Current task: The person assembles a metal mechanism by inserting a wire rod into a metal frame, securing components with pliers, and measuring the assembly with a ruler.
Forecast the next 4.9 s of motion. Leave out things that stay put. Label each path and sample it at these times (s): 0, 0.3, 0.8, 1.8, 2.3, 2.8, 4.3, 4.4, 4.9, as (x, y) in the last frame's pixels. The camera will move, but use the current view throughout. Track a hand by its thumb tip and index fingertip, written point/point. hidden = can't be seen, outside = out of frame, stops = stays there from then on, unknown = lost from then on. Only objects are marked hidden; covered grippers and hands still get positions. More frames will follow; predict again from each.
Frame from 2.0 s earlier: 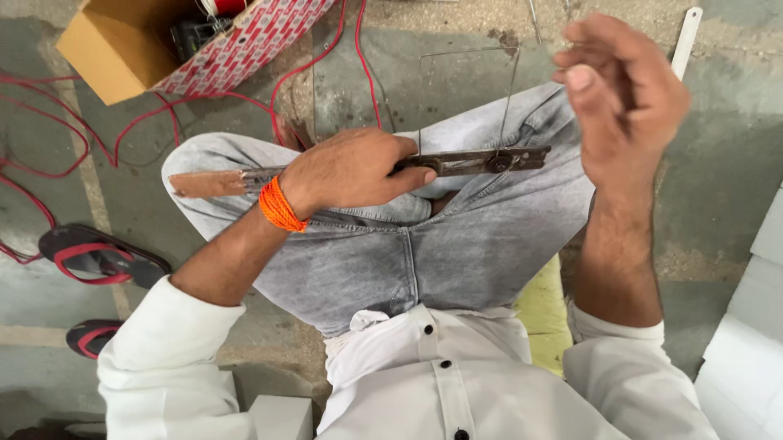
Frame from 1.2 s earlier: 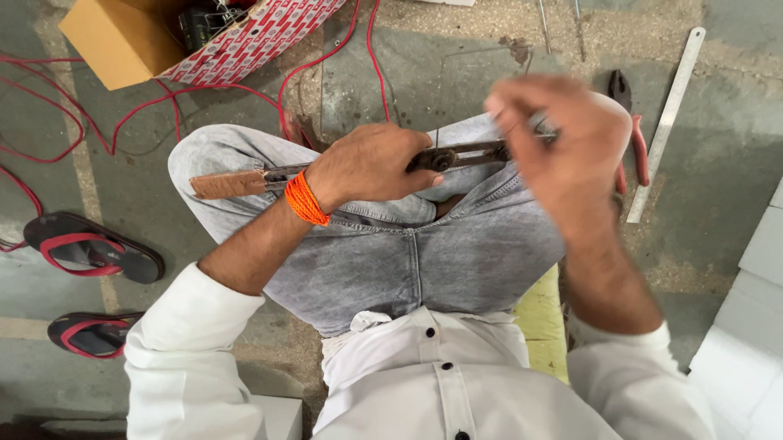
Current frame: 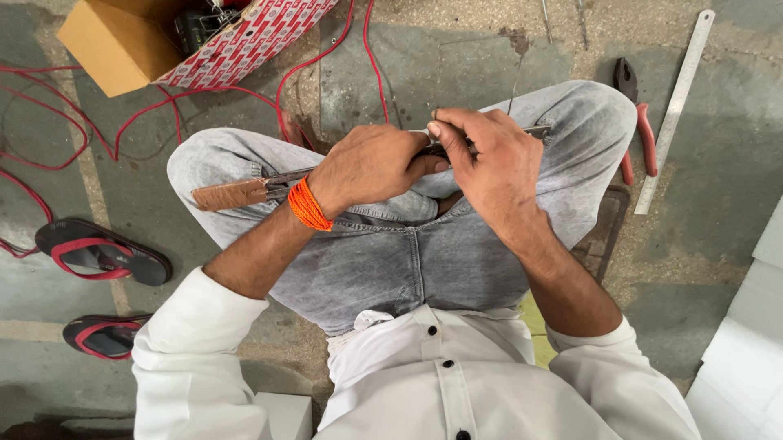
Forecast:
slotted metal frame with brown handle and bent wire: (398, 161) (404, 154) (405, 152) (404, 153) (405, 154) (405, 154) (400, 146) (403, 138) (337, 48)
steel ruler: (674, 112) (674, 112) (674, 112) (674, 112) (674, 112) (674, 112) (674, 112) (674, 112) (687, 103)
left hand: (445, 165)/(417, 156) (434, 156)/(406, 154) (436, 159)/(401, 156) (436, 158)/(400, 157) (440, 159)/(405, 157) (444, 161)/(402, 161) (433, 151)/(421, 135) (438, 149)/(410, 142) (405, 55)/(368, 44)
right hand: (432, 126)/(443, 115) (548, 89)/(555, 70) (496, 104)/(493, 94) (504, 101)/(499, 94) (501, 103)/(497, 93) (504, 106)/(502, 84) (437, 127)/(438, 99) (464, 123)/(470, 90) (661, 114)/(680, 129)

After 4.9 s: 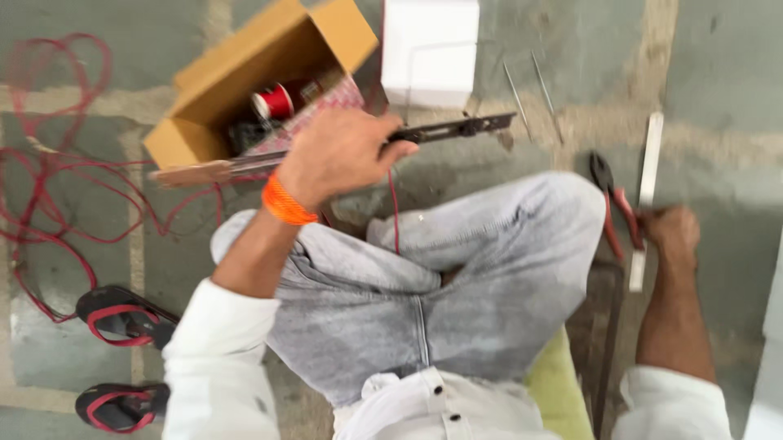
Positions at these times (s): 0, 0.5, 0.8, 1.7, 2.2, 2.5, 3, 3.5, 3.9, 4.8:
slotted metal frame with brown handle and bent wire: (361, 144) (362, 125) (351, 127) (271, 56) (352, 134) (360, 137) (355, 139) (359, 141) (357, 144) (352, 148)
steel ruler: (646, 199) (707, 78) (417, 4) outside outside (403, 6) outside outside outside outside
left hand: (411, 152)/(384, 142) (411, 122)/(387, 117) (403, 118)/(381, 118) (358, 42)/(350, 42) (411, 107)/(396, 105) (412, 114)/(398, 111) (400, 116)/(395, 119) (403, 121)/(398, 122) stops
right hand: (626, 207)/(645, 221) (757, 87)/(737, 78) outside outside outside outside outside outside outside outside

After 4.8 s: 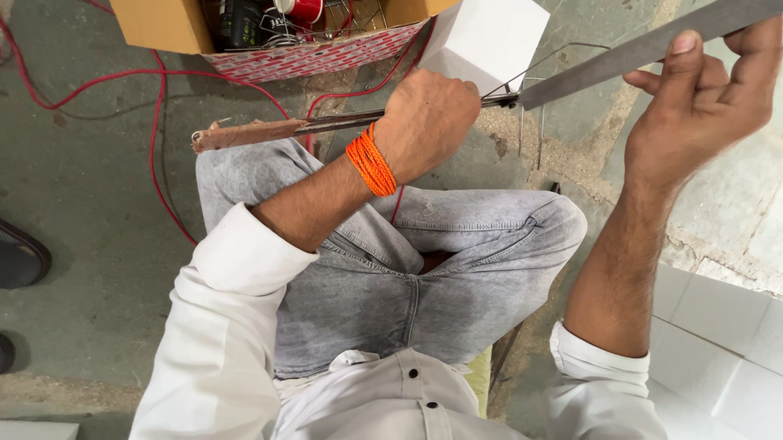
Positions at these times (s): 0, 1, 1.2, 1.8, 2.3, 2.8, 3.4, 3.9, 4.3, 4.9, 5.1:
slotted metal frame with brown handle and bent wire: (385, 116) (381, 116) (380, 117) (382, 117) (383, 113) (415, 125) (412, 125) (411, 126) (409, 122) (380, 109) (376, 109)
steel ruler: (673, 42) (662, 42) (653, 44) (645, 44) (667, 85) (572, 51) (549, 55) (550, 56) (578, 50) (633, 37) (622, 32)
left hand: (452, 111)/(444, 112) (449, 114)/(444, 113) (451, 116)/(447, 113) (446, 120)/(443, 119) (473, 115)/(452, 109) (485, 149)/(458, 133) (485, 146)/(467, 130) (487, 147)/(464, 132) (481, 138)/(454, 126) (454, 97)/(445, 98) (448, 101)/(442, 101)
right hand: (691, 42)/(740, 3) (684, 38)/(738, 5) (674, 43)/(727, 5) (667, 41)/(720, 9) (675, 76)/(699, 50) (502, 107)/(518, 88) (491, 114)/(498, 100) (491, 117)/(498, 103) (615, 114)/(564, 84) (729, 33)/(677, 18) (706, 34)/(662, 20)

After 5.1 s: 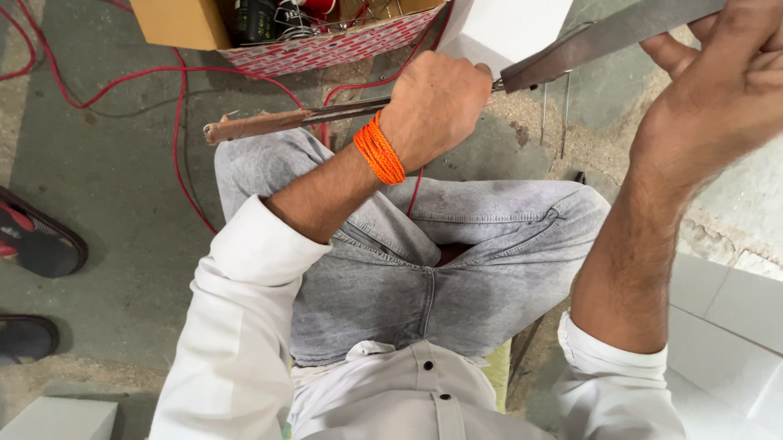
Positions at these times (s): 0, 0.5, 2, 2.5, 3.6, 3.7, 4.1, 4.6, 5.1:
steel ruler: (655, 17) (655, 19) (659, 25) (656, 22) (612, 65) (609, 68) (612, 66) (622, 65) (623, 66)
left hand: (467, 94)/(461, 93) (464, 100)/(460, 99) (457, 107)/(454, 110) (455, 107)/(453, 106) (475, 129)/(448, 116) stops
right hand: (749, 16)/(700, 3) (728, 24)/outside (731, 26)/outside (727, 12)/outside unknown

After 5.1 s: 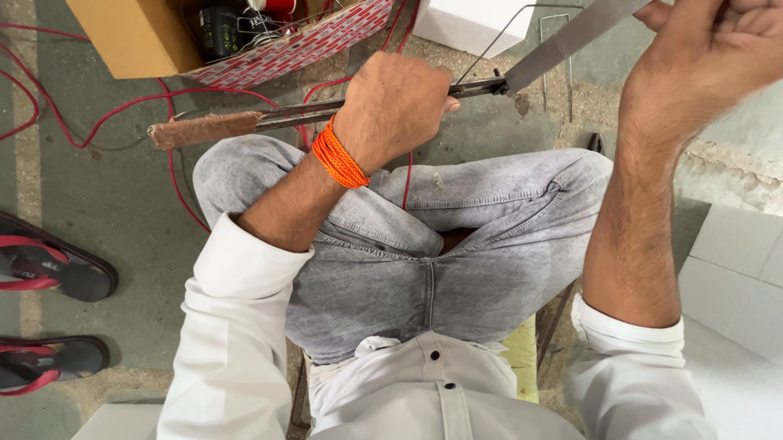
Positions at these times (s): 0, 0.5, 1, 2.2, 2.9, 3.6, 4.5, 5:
slotted metal frame with brown handle and bent wire: (361, 106) (361, 106) (356, 107) (419, 98) (430, 142) (514, 201) (495, 207) (487, 202)
steel ruler: (612, 10) (612, 10) (576, 9) (623, 155) (610, 168) (639, 187) stops
left hand: (457, 107)/(425, 100) (456, 108)/(423, 102) (457, 106)/(428, 101) (464, 104)/(427, 116) (476, 151)/(434, 146) (501, 215)/(495, 249) (484, 220)/(479, 257) (471, 212)/(470, 248)
right hand: outside/(677, 12) outside/(681, 24) outside (622, 163)/(626, 157) (606, 161)/(619, 149) (505, 227)/(504, 194) (501, 224)/(484, 207) (493, 213)/(480, 201)

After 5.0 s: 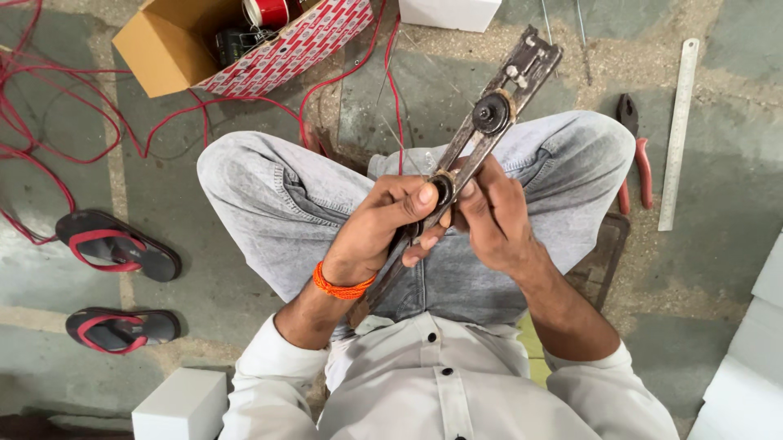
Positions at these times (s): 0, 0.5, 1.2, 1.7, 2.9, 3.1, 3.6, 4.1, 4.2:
slotted metal frame with brown handle and bent wire: (455, 175) (455, 174) (452, 180) (448, 169) (422, 135) (424, 136) (428, 129) (437, 140) (437, 140)
left hand: (427, 185)/(440, 223) (427, 187)/(442, 224) (424, 188)/(436, 223) (419, 182)/(435, 221) (411, 129)/(413, 94) (412, 129)/(414, 93) (410, 122)/(413, 95) (423, 121)/(427, 100) (424, 122)/(427, 100)
right hand: (465, 185)/(458, 175) (462, 189)/(458, 176) (459, 187)/(444, 187) (452, 183)/(451, 172) (433, 226)/(432, 173) (430, 226)/(430, 175) (442, 218)/(432, 180) (447, 211)/(441, 169) (445, 211)/(440, 169)

